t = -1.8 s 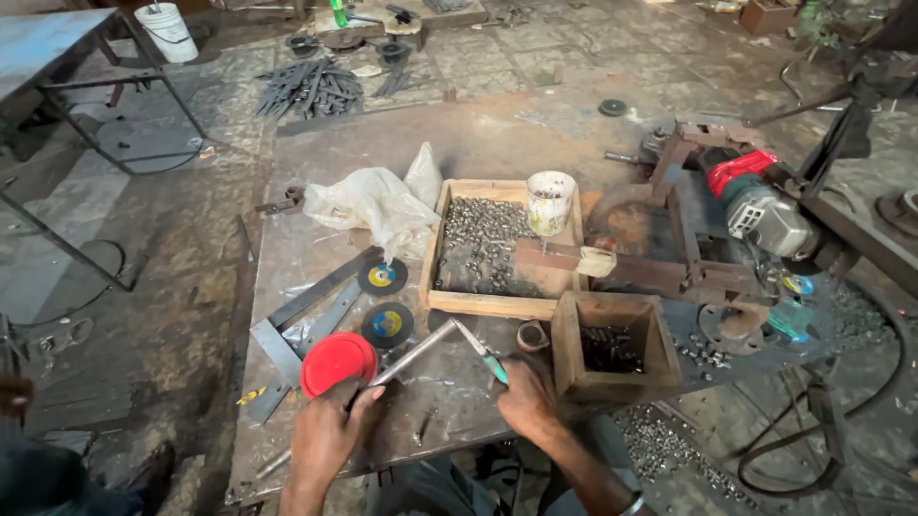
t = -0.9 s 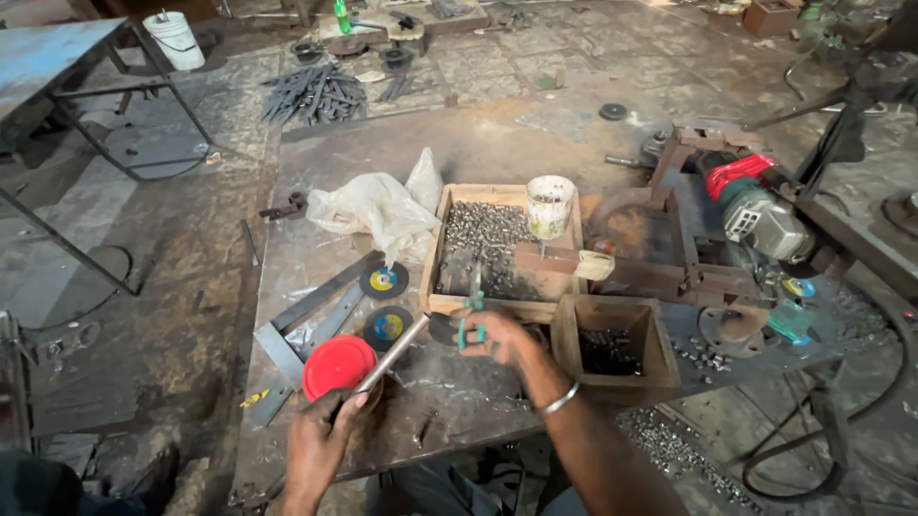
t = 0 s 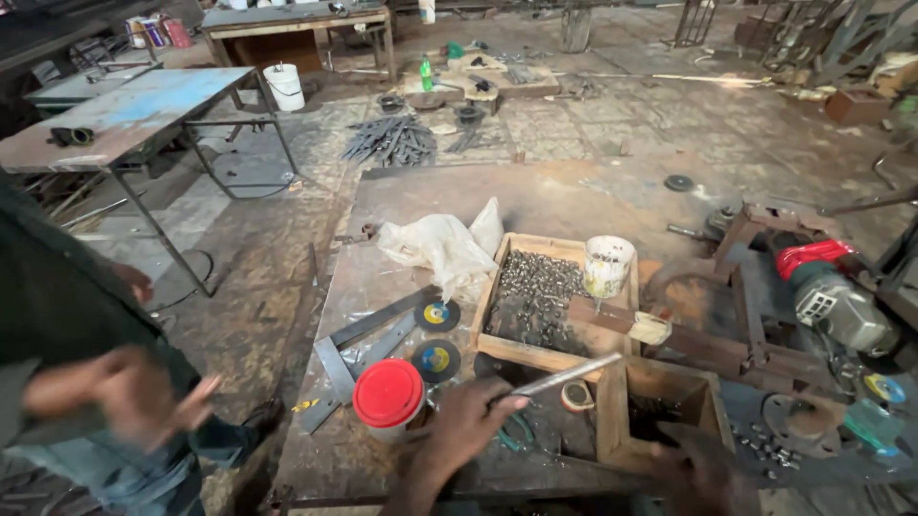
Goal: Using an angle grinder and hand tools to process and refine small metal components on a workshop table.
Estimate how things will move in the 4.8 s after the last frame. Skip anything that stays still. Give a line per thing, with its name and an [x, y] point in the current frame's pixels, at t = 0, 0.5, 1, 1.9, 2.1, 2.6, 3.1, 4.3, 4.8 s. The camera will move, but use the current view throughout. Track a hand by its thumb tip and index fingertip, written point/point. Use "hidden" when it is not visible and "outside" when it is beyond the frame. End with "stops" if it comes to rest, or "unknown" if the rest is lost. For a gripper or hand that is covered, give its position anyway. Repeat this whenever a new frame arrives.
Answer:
steel tube: [514, 396] [590, 431] [576, 428] [557, 434] [548, 436] [548, 449] [554, 462] [547, 455] [554, 461]
left hand: [525, 404]/[510, 399] [589, 445]/[587, 425] [577, 441]/[572, 421] [554, 446]/[542, 432] [547, 447]/[533, 436] [545, 463]/[534, 449] [554, 476]/[541, 454] [540, 470]/[534, 456] [546, 483]/[534, 463]
right hand: [657, 457]/[660, 424] [649, 432]/[649, 417] [642, 460]/[644, 451] [692, 434]/[690, 418] [678, 446]/[682, 429] [668, 459]/[673, 448] [678, 478]/[676, 479] [682, 466]/[683, 448] [686, 458]/[689, 449]

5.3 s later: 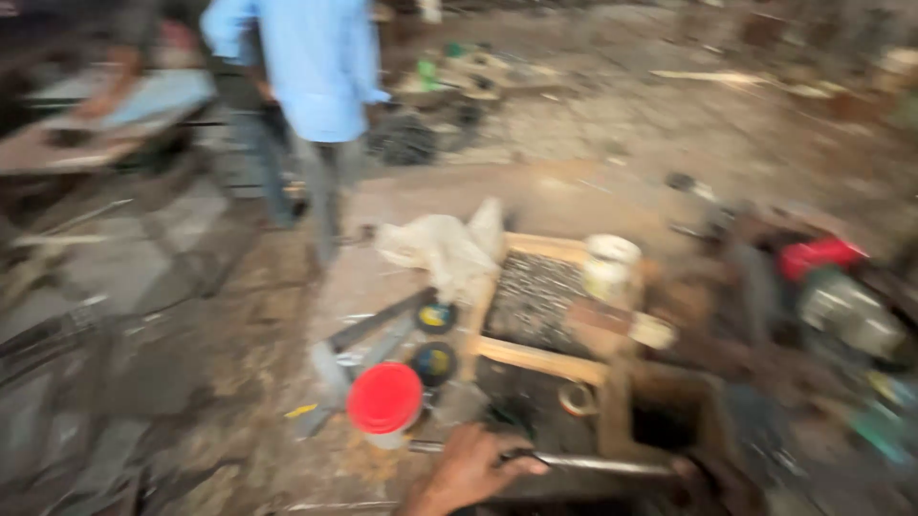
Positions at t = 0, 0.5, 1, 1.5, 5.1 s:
steel tube: [545, 460] [591, 411] [671, 344] [652, 356] [473, 404]
red and grey angle grinder with lever arm: [839, 297] [839, 297] [879, 302] [874, 298] [873, 316]
left hand: [539, 473]/[525, 451] [586, 421]/[575, 405] [696, 362]/[679, 343] [640, 368]/[635, 355] [470, 414]/[470, 413]
right hand: [682, 471]/[687, 461] outside outside outside outside

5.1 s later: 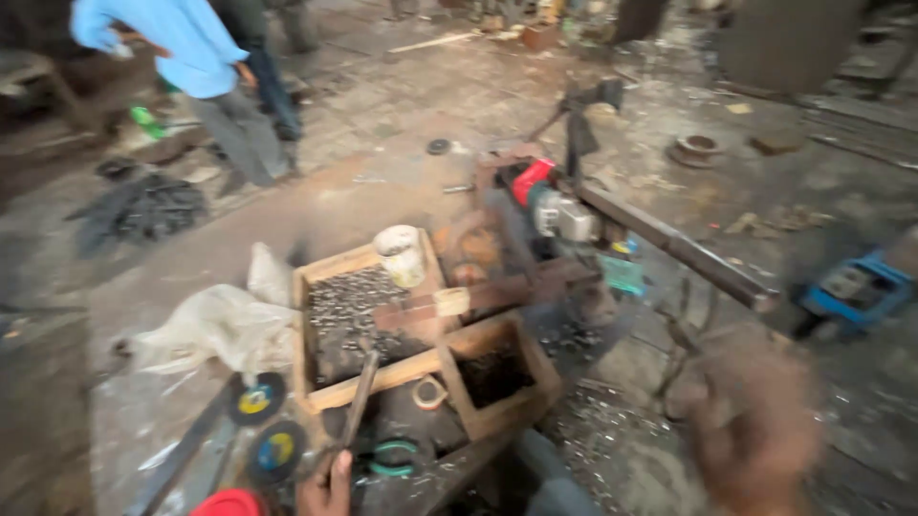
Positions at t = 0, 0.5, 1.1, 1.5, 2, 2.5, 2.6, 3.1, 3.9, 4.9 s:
steel tube: [344, 444] [461, 304] [491, 280] [489, 285] [484, 288] [473, 290] [472, 287] [470, 291] [461, 294] [461, 289]
red and grey angle grinder with lever arm: [554, 206] [570, 183] [570, 177] [569, 178] [560, 190] [550, 214] [550, 213] [554, 212] [549, 207] [545, 208]
left hand: [345, 456]/[347, 454] [472, 309]/[460, 294] [506, 285]/[494, 277] [503, 288]/[496, 280] [499, 289]/[502, 282] [511, 284]/[490, 288] [511, 284]/[490, 287] [514, 282]/[492, 286] [504, 277]/[492, 279] [496, 278]/[489, 281]
right hand: [687, 404]/[710, 382] [760, 164]/[769, 149] [707, 134]/[723, 116] [684, 140]/[718, 119] [666, 209]/[701, 185] [671, 327]/[659, 254] [665, 325]/[660, 259] [666, 332]/[663, 267] [650, 322]/[648, 265] [648, 330]/[644, 271]

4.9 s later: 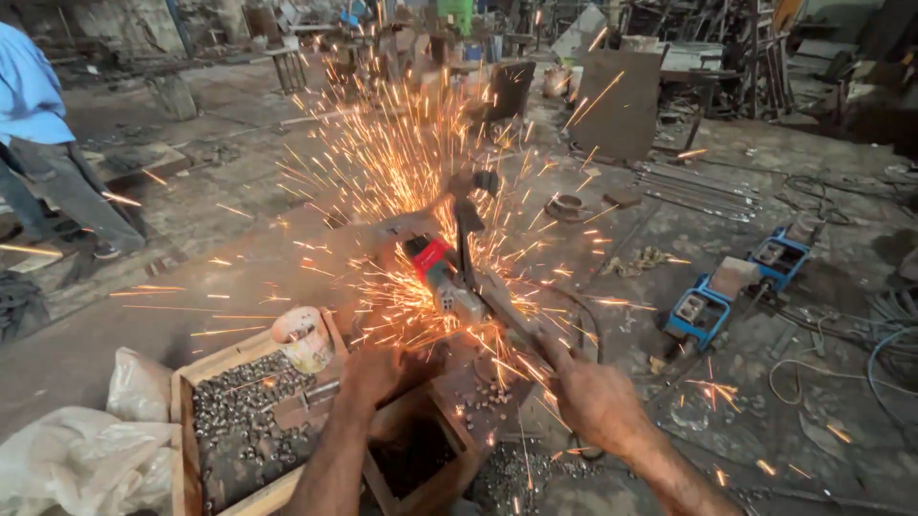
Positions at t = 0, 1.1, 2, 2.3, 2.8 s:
steel tube: [370, 370] [370, 376] [381, 367] [375, 369] [349, 418]
left hand: [406, 352]/[398, 355] [416, 359]/[407, 359] [419, 361]/[397, 368] [413, 363]/[402, 358] [352, 431]/[340, 412]
right hand: [553, 385]/[540, 331] [558, 392]/[550, 337] [567, 320]/[579, 283] [569, 231]/[587, 212] [590, 249]/[607, 253]

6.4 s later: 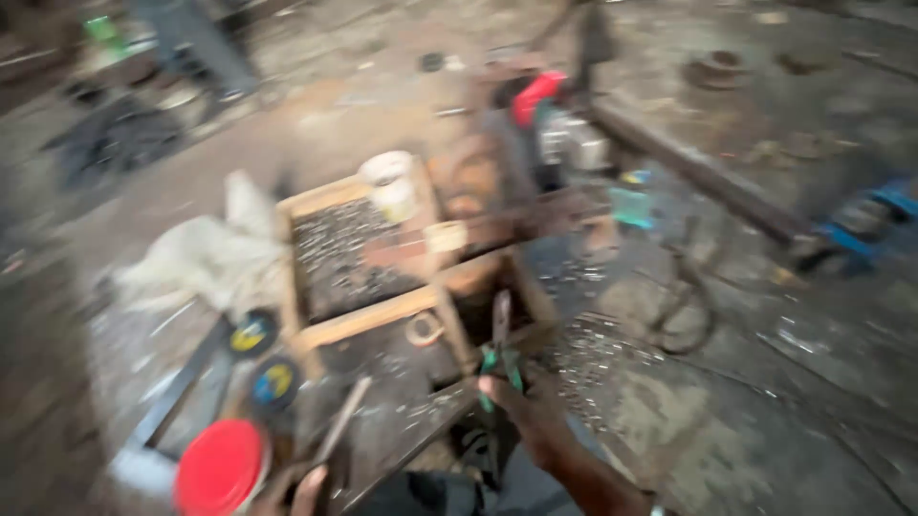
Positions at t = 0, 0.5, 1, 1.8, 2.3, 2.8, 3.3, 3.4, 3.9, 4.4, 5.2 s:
steel tube: hidden [302, 492] [288, 505] [274, 499] [273, 505] [271, 511] [246, 509] [254, 506] [271, 515] [298, 499] [450, 335]
green-handled pliers: [499, 351] [435, 385] [436, 395] [439, 403] [441, 406] [444, 407] [426, 375] [399, 353] [372, 390] [369, 393] hidden
right hand: [494, 377]/[490, 375] [459, 409]/[429, 378] [470, 415]/[436, 389] [463, 429]/[438, 407] [474, 419]/[438, 397] [479, 422]/[452, 403] [431, 405]/[420, 400] [402, 380]/[394, 379] [363, 409]/[357, 404] [383, 412]/[373, 377] [483, 320]/[484, 313]

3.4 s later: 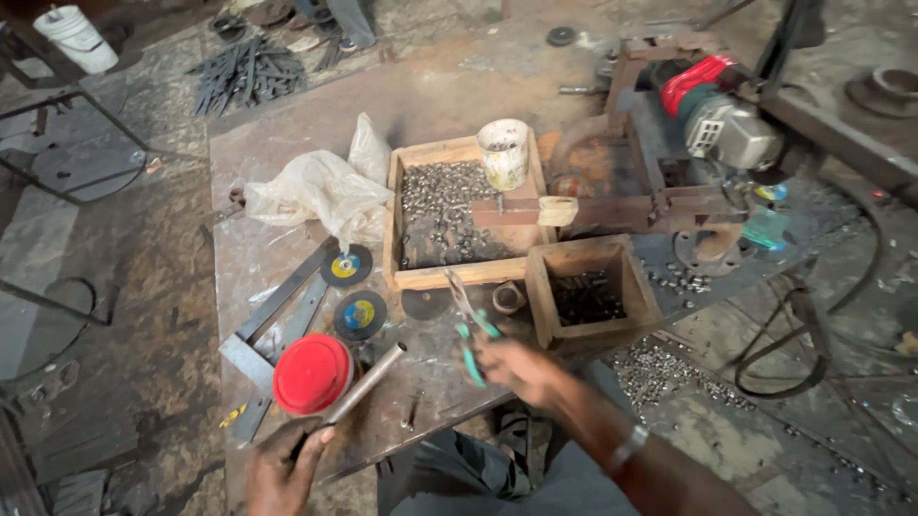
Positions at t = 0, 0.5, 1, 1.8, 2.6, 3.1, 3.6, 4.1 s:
steel tube: [327, 421] [334, 433] [361, 427] [539, 316] [434, 324] [419, 355] [421, 374] [422, 378]
green-handled pliers: [470, 321] [436, 349] [437, 351] hidden [436, 353] stops
small dark metal pin: hidden hidden hidden hidden hidden [541, 268] [509, 305] [533, 307]
left hand: [327, 434]/[319, 425] [331, 443]/[329, 435] [361, 435]/[357, 425] [541, 321]/[539, 301] [435, 332]/[435, 323] [419, 365]/[419, 355] [424, 384]/[419, 370] [422, 392]/[418, 375]
right hand: [478, 347]/[470, 344] [433, 364]/[428, 358] [457, 372]/[454, 337] [567, 310]/[570, 304] [585, 303]/[593, 302] [550, 271]/[557, 270] [517, 311]/[503, 295] [524, 319]/[514, 295]

